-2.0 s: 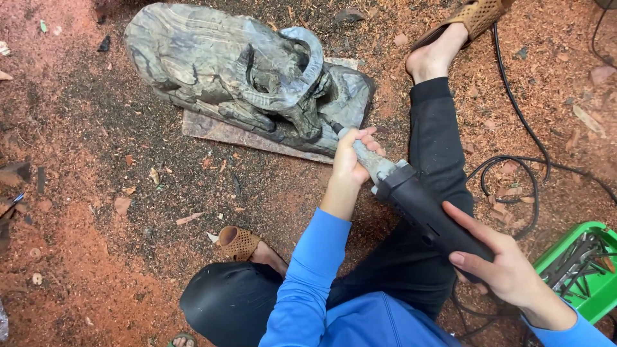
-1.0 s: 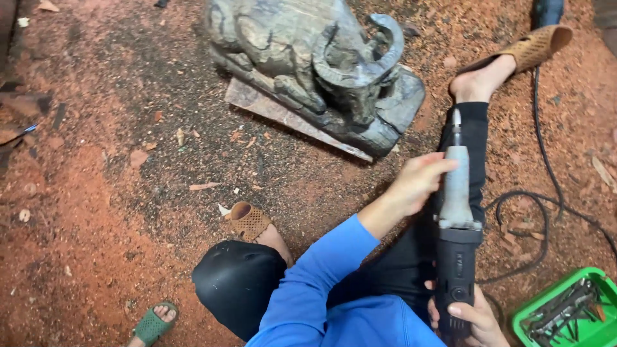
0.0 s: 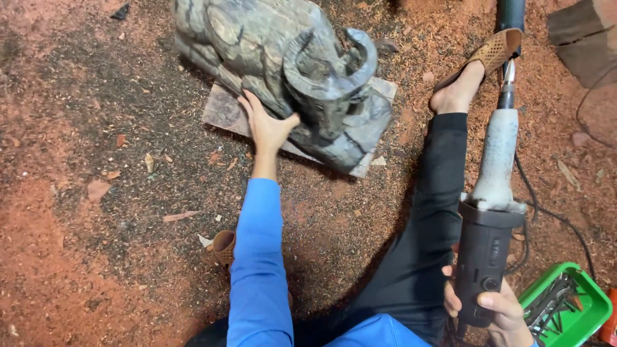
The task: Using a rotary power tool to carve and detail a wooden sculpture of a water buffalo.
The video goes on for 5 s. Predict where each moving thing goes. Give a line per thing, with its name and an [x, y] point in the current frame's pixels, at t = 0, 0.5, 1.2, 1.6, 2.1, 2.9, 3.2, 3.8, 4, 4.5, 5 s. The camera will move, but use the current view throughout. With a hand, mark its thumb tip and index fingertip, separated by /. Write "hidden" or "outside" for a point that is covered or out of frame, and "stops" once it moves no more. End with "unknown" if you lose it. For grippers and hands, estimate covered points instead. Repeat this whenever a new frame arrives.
black and grey rotary power tool: [490, 212] [449, 222] [412, 213] [402, 199] [404, 194] [437, 201] [425, 189] [434, 187] [440, 188] [448, 190] [449, 187]
wooden water buffalo sculpture: [287, 72] [268, 82] stops
left hand: [297, 115]/[243, 90] [263, 133]/[243, 119] [376, 149]/[384, 131] [350, 123]/[360, 124] [357, 127]/[363, 130] [382, 128]/[383, 135] [367, 116]/[370, 122] [380, 121]/[377, 127] [383, 121]/[380, 128] stops
right hand: [483, 302]/[458, 245] [456, 304]/[437, 257] [454, 289]/[441, 223] [445, 272]/[428, 214] [450, 268]/[428, 208] [502, 284]/[479, 215] [482, 271]/[461, 210] [484, 265]/[469, 206] [491, 263]/[475, 202] [502, 258]/[484, 199] [507, 258]/[488, 195]

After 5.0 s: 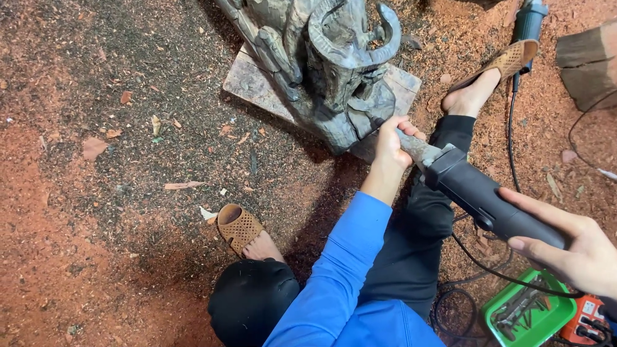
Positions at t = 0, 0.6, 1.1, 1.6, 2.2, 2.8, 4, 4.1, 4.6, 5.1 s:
black and grey rotary power tool: [463, 183] [467, 182] [472, 181] [473, 181] [477, 178] [480, 175] [478, 172] [478, 172] [475, 169] [467, 167]
left hand: [403, 117]/[398, 125] [406, 116]/[401, 122] [408, 116]/[405, 119] [411, 115]/[405, 119] [413, 113]/[408, 120] [415, 110]/[410, 118] [415, 105]/[409, 111] [416, 105]/[409, 111] [414, 104]/[414, 103] [416, 96]/[410, 103]
right hand: [517, 251]/[503, 192] [525, 250]/[510, 191] [530, 248]/[515, 188] [532, 248]/[516, 188] [534, 245]/[520, 186] [537, 242]/[523, 182] [533, 238]/[519, 179] [532, 238]/[519, 179] [531, 233]/[518, 176] [512, 236]/[507, 178]

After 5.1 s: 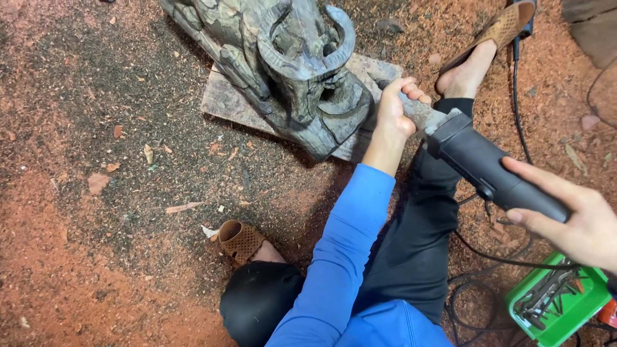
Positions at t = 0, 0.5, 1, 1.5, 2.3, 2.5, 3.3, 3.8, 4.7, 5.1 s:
black and grey rotary power tool: [467, 149] [453, 145] [453, 148] [457, 153] [464, 157] [465, 158] [450, 175] [435, 164] stops
left hand: [408, 76]/[401, 85] [397, 76]/[395, 84] [399, 80]/[397, 87] [403, 84]/[400, 90] [410, 89]/[406, 94] [410, 90]/[405, 94] [408, 101]/[405, 111] [400, 85]/[401, 98] [398, 93]/[398, 100] [398, 95]/[397, 103]
right hand: [517, 221]/[509, 158] [496, 216]/[491, 159] [495, 220]/[491, 163] [499, 226]/[494, 166] [506, 233]/[497, 167] [506, 236]/[496, 170] [484, 257]/[486, 196] [462, 241]/[468, 188] stops

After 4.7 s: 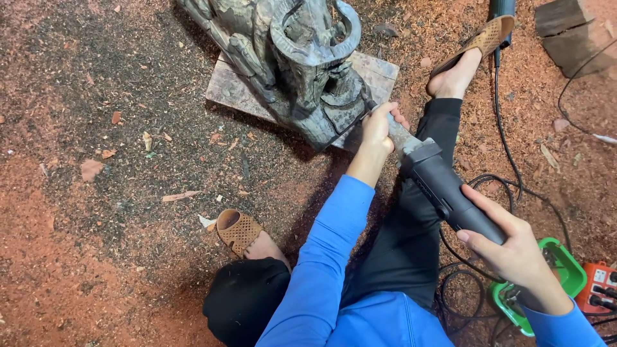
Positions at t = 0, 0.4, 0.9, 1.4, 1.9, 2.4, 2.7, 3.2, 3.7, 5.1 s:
black and grey rotary power tool: [430, 172] [429, 173] [428, 179] [410, 214] [341, 217] [317, 207] [318, 208] [333, 212] [352, 211] [395, 204]
left hand: [392, 103]/[392, 110] [392, 106]/[391, 113] [394, 111]/[393, 112] [387, 149]/[400, 142] [326, 148]/[330, 148] [307, 141]/[309, 143] [310, 144]/[311, 145] [319, 147]/[330, 146] [330, 146]/[335, 144] [350, 142]/[354, 137]
right hand: [464, 243]/[464, 191] [461, 243]/[462, 193] [459, 249]/[462, 203] [445, 294]/[438, 231] [368, 284]/[363, 220] [322, 265]/[335, 208] [324, 266]/[336, 210] [347, 271]/[351, 215] [380, 266]/[372, 211] [438, 246]/[417, 198]

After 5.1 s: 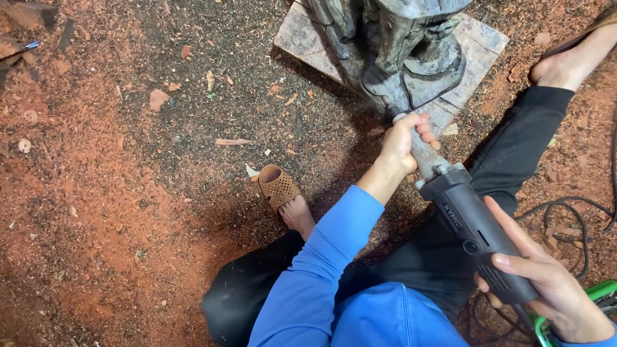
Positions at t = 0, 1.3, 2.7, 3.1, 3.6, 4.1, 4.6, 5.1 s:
black and grey rotary power tool: [456, 200] [488, 174] [491, 172] [453, 207] [321, 188] [303, 184] [327, 183] [392, 191]
wooden water buffalo sculpture: [386, 39] [386, 39] [386, 39] [386, 39] outside outside outside outside
left hand: [421, 117]/[428, 111] [432, 100]/[434, 92] [434, 92]/[438, 87] [427, 129]/[435, 118] [274, 134]/[279, 115] [249, 138]/[251, 120] [284, 130]/[289, 114] [396, 125]/[396, 122]
right hand: [496, 263]/[487, 200] [567, 224]/[552, 181] [560, 222]/[549, 179] [493, 289]/[494, 235] [362, 69]/[438, 38] [366, 55]/[417, 29] [387, 107]/[428, 57] [392, 258]/[413, 204]

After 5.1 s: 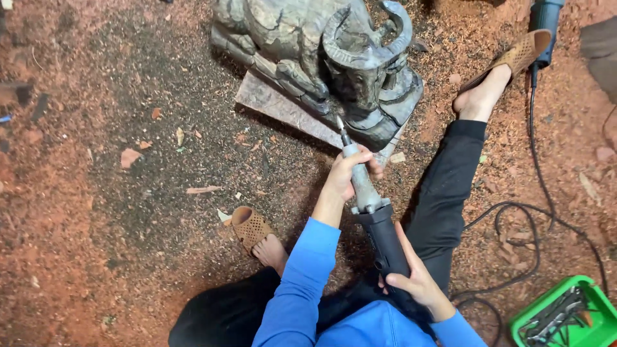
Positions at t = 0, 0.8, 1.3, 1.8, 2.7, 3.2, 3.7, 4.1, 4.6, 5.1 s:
black and grey rotary power tool: [374, 214] [386, 217] [358, 198] [358, 198] [364, 201] [384, 201] [385, 202] [390, 204] [405, 218] [425, 197]
left hand: [366, 156]/[365, 154] [386, 152]/[395, 142] [364, 132]/[379, 118] [365, 133]/[380, 117] [370, 137]/[383, 118] [383, 129]/[394, 134] [385, 131]/[397, 113] [384, 134]/[394, 111] [412, 155]/[415, 139] [399, 129]/[403, 116]
right hand: [388, 277]/[395, 225] [389, 286]/[392, 239] [350, 259]/[357, 223] [349, 260]/[359, 219] [353, 265]/[368, 223] [380, 268]/[390, 225] [382, 273]/[393, 226] [392, 276]/[403, 225] [407, 285]/[410, 236] [461, 263]/[455, 211]

